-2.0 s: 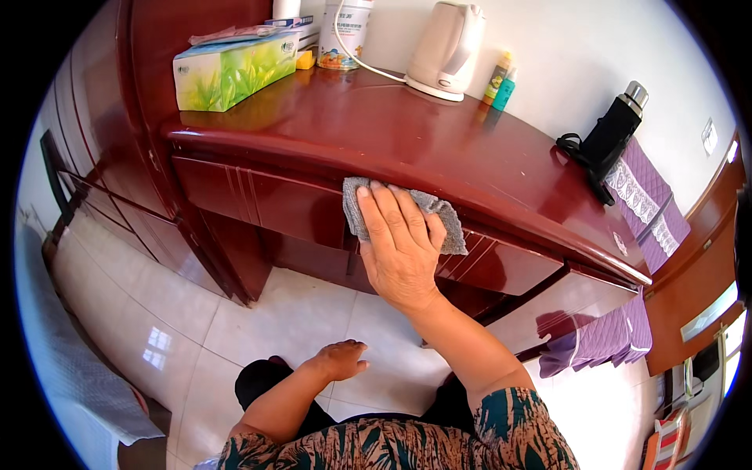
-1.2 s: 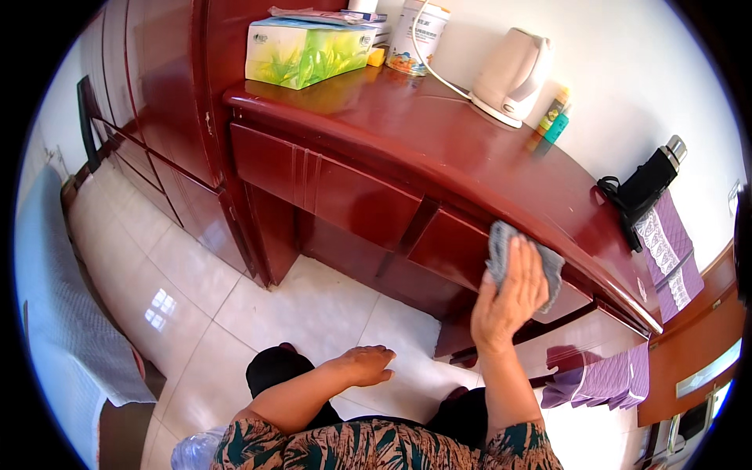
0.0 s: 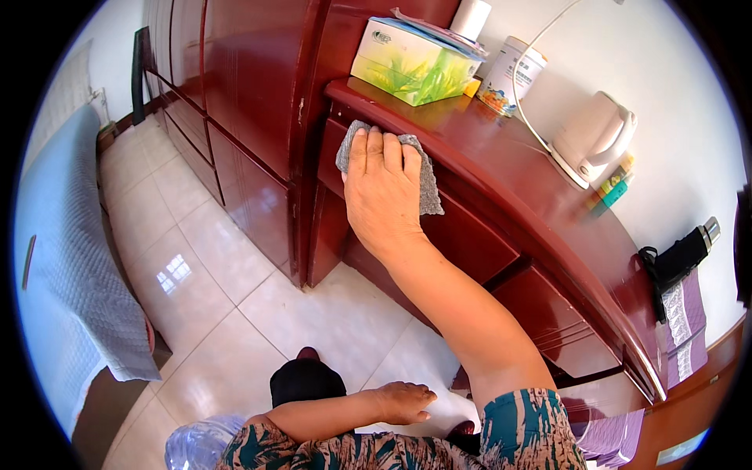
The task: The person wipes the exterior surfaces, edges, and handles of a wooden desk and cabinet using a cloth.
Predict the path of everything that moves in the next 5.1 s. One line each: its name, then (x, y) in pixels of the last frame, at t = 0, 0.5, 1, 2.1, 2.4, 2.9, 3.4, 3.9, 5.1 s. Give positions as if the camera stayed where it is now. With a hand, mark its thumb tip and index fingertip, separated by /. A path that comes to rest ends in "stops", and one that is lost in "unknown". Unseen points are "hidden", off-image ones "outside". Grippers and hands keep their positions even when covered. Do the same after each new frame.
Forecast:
gray cleaning cloth: (390, 168) (353, 143) (449, 208) (462, 212) (405, 172) (359, 142) (362, 156) (331, 138) (458, 225)
left hand: (426, 418)/(428, 399) (417, 412)/(415, 396) (411, 396)/(409, 378) (418, 405)/(415, 390) (419, 407)/(416, 392) (420, 410)/(414, 396) (419, 405)/(414, 392) (418, 409)/(412, 395) (407, 390)/(403, 375)
right hand: (354, 170)/(367, 132) (328, 152)/(326, 114) (433, 223)/(430, 178) (447, 231)/(439, 186) (390, 187)/(380, 146) (341, 157)/(333, 122) (381, 188)/(378, 148) (346, 159)/(343, 120) (490, 250)/(481, 212)

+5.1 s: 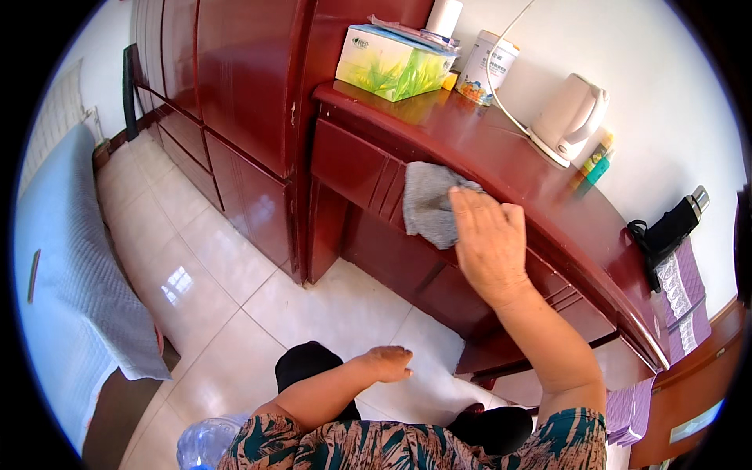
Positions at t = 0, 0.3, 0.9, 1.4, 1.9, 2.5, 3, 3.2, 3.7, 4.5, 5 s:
gray cleaning cloth: (438, 203) (472, 223) (450, 313) (390, 300) (327, 216) (324, 199) (383, 243) (427, 266) (500, 320) (521, 358) (518, 333)
left hand: (409, 373)/(404, 359) (426, 340)/(425, 316) (422, 315)/(435, 305) (393, 296)/(391, 293) (331, 209)/(314, 206) (326, 193)/(310, 175) (387, 235)/(374, 222) (429, 263)/(414, 248) (503, 318)/(495, 306) (522, 350)/(526, 341) (516, 299)/(530, 294)
right hand: (471, 224)/(458, 189) (506, 254)/(501, 211) (464, 321)/(455, 312) (587, 277)/(607, 247) (560, 262)/(566, 211) (564, 256)/(565, 210) (561, 253)/(562, 212) (560, 251)/(564, 212) (557, 252)/(569, 216) (559, 252)/(573, 218) (565, 251)/(567, 215)

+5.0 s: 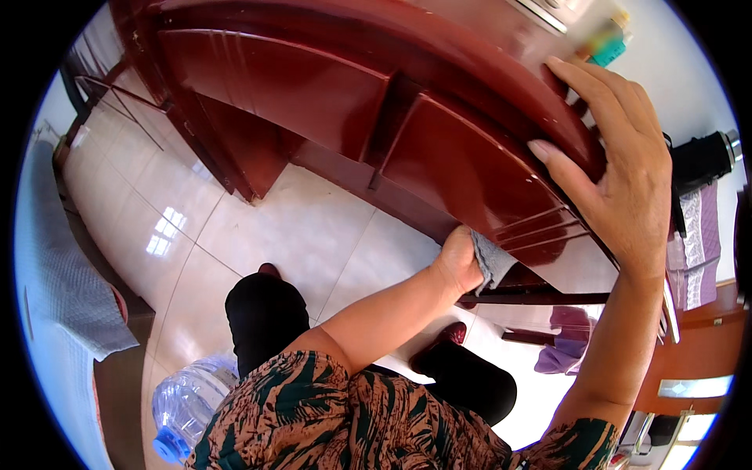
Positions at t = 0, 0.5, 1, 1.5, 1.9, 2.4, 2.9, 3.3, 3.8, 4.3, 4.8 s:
gray cleaning cloth: (490, 260) (450, 232) (436, 227) (376, 190) (349, 174) (369, 147) (319, 155) (337, 137) (295, 140) (325, 139) (266, 114)
left hand: (488, 209)/(509, 203) (434, 179)/(463, 177) (410, 194)/(437, 194) (377, 132)/(369, 116) (365, 162)/(344, 160) (425, 154)/(400, 134) (327, 147)/(311, 151) (374, 128)/(351, 122) (306, 133)/(289, 138) (359, 130)/(342, 125) (294, 95)/(271, 91)
right hand: (562, 139)/(561, 67) (563, 146)/(558, 72) (573, 148)/(568, 75) (572, 176)/(588, 79) (591, 157)/(586, 69) (468, 49)/outside (438, 8)/outside (435, 8)/outside (462, 14)/outside (478, 22)/outside (421, 7)/outside

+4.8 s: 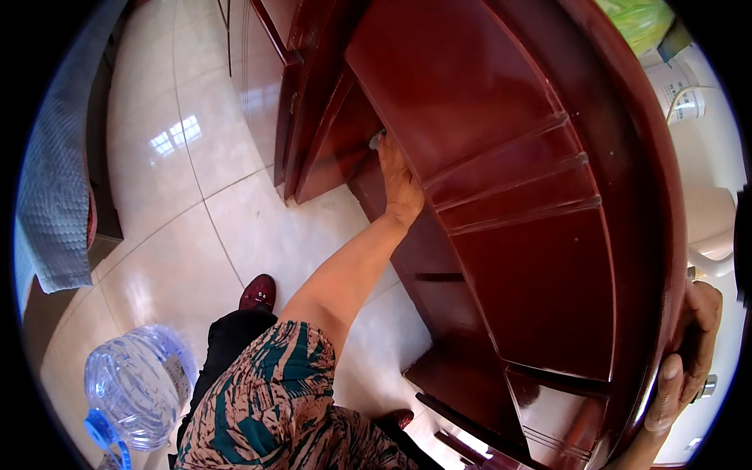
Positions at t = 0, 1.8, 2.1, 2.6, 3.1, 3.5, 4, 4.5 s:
gray cleaning cloth: (380, 141) (350, 133) (331, 119) (346, 169) (370, 152) (347, 182) (321, 196) (330, 183)
left hand: (424, 148)/(401, 120) (367, 170)/(375, 162) (337, 152)/(351, 136) (328, 192)/(336, 181) (344, 180)/(356, 162) (331, 206)/(341, 192) (302, 215)/(314, 202) (315, 205)/(323, 191)
right hand: (669, 359)/(680, 286) (645, 311)/(656, 244) (644, 322)/(656, 243) (656, 320)/(663, 263) (662, 319)/(670, 265) (670, 316)/(672, 261) (668, 313)/(668, 263) (661, 331)/(676, 277)

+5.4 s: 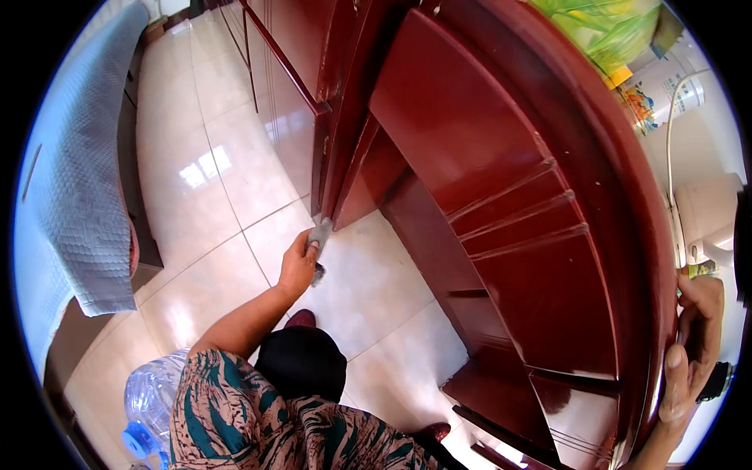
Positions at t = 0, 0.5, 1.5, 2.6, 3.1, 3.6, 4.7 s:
gray cleaning cloth: (320, 244) (362, 180) (338, 242) (369, 196) (394, 187) (389, 151) (306, 235)
left hand: (317, 244)/(319, 230) (365, 166)/(354, 144) (332, 227)/(326, 223) (341, 183)/(339, 184) (368, 176)/(374, 173) (385, 148)/(395, 143) (290, 230)/(293, 230)
right hand: (669, 351)/(680, 285) (666, 345)/(680, 282) (680, 374)/(700, 288) (664, 350)/(686, 277) (667, 360)/(684, 288) (667, 372)/(692, 278) (663, 348)/(689, 282)

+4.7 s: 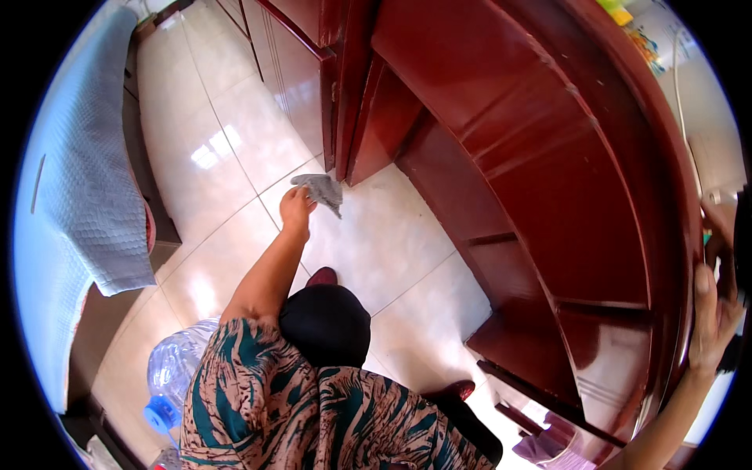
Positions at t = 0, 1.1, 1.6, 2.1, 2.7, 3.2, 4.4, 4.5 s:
gray cleaning cloth: (321, 190) (434, 352) (554, 396) (499, 342) (497, 353) hidden hidden hidden
left hand: (304, 186)/(307, 187) (441, 347)/(437, 335) (561, 396)/(561, 388) (513, 349)/(506, 340) (520, 360)/(520, 355) (503, 318)/(498, 310) (507, 332)/(504, 325) (504, 330)/(501, 325)
right hand: (691, 272)/(708, 206) (446, 413)/(451, 408) (434, 421)/(448, 406) (433, 434)/(451, 417) stops

